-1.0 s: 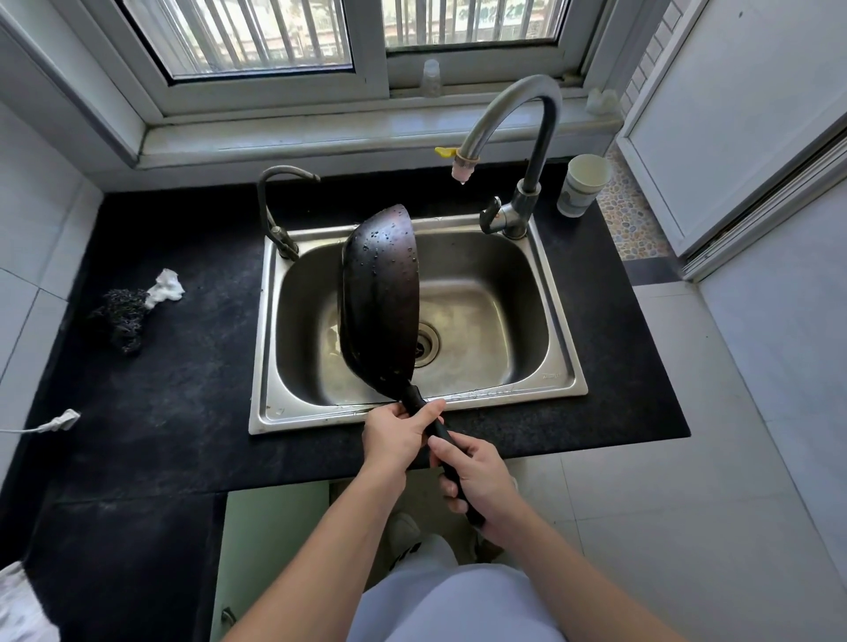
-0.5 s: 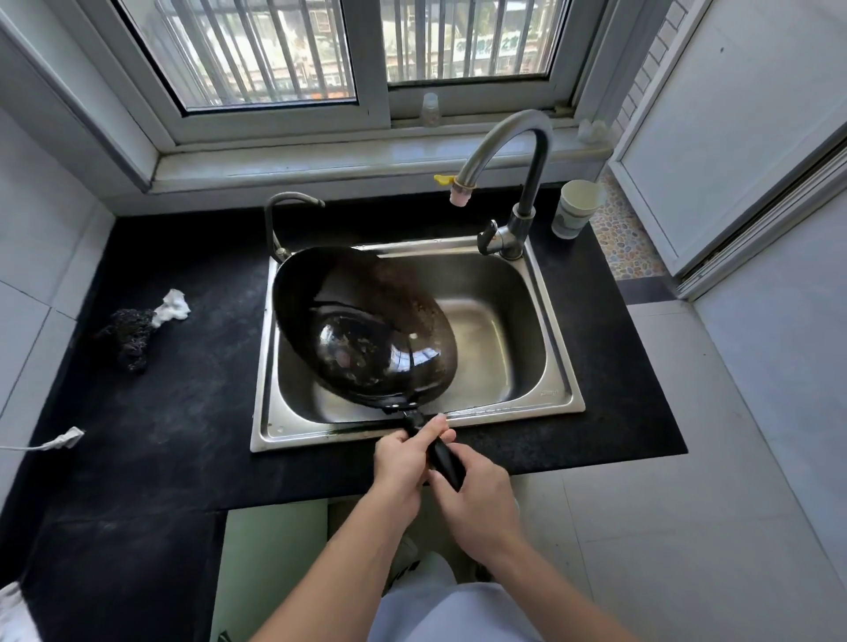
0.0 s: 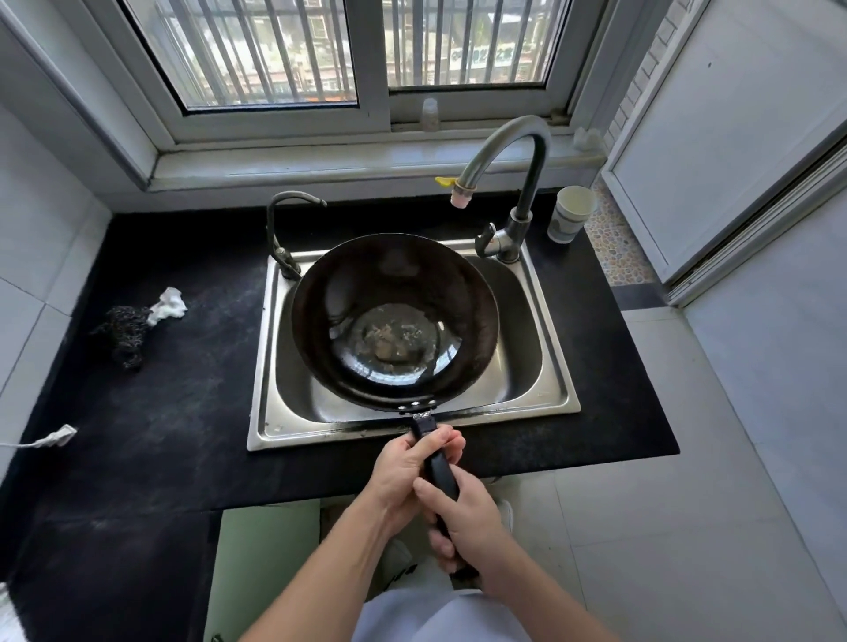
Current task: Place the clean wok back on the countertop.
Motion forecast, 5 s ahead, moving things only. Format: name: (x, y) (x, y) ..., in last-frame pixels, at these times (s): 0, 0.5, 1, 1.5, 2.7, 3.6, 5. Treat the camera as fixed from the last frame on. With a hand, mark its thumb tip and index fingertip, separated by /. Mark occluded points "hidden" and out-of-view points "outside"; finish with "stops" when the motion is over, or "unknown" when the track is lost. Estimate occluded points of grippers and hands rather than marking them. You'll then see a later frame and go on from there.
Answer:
dark wok with black handle: (396, 323) (389, 333) (378, 396) outside hidden hidden hidden
left hand: (448, 433)/(455, 436) (459, 438)/(468, 439) (500, 458)/(500, 448) outside unknown
right hand: (414, 485)/(421, 496) (446, 482)/(450, 502) (521, 506)/(539, 518) outside unknown

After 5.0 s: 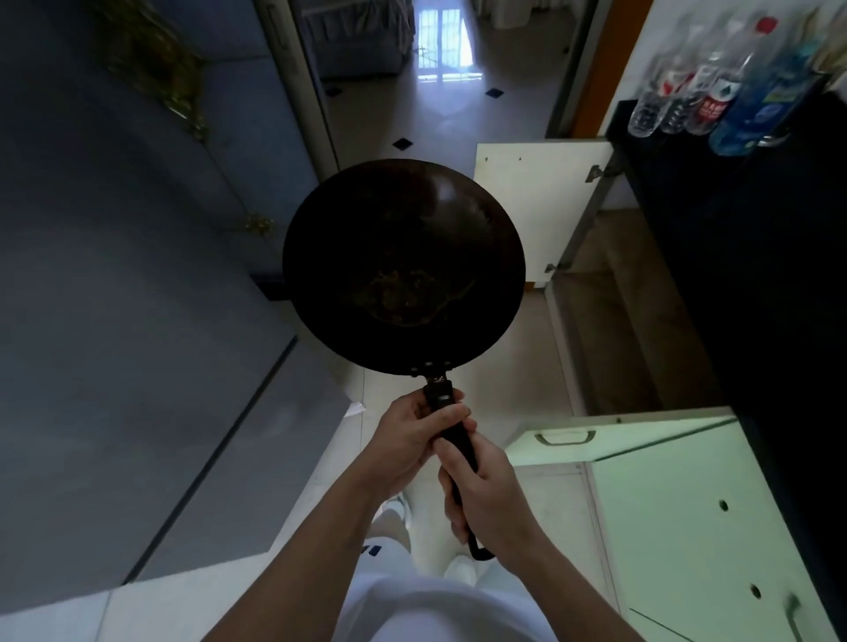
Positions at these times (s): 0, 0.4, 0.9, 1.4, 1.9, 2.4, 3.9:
dark wok with black handle: (404, 269) (418, 158) (495, 109) (687, 105) outside outside outside
left hand: (462, 410)/(465, 402) (447, 271)/(452, 272) (488, 213)/(494, 216) (631, 195)/(632, 203) (743, 221)/(749, 229) (777, 228)/(782, 239) (796, 213)/(789, 230)
right hand: (441, 444)/(439, 464) (424, 291)/(423, 310) (463, 215)/(457, 227) (600, 198)/(590, 204) (717, 210)/(703, 212) (754, 209)/(740, 210) (770, 196)/(753, 201)

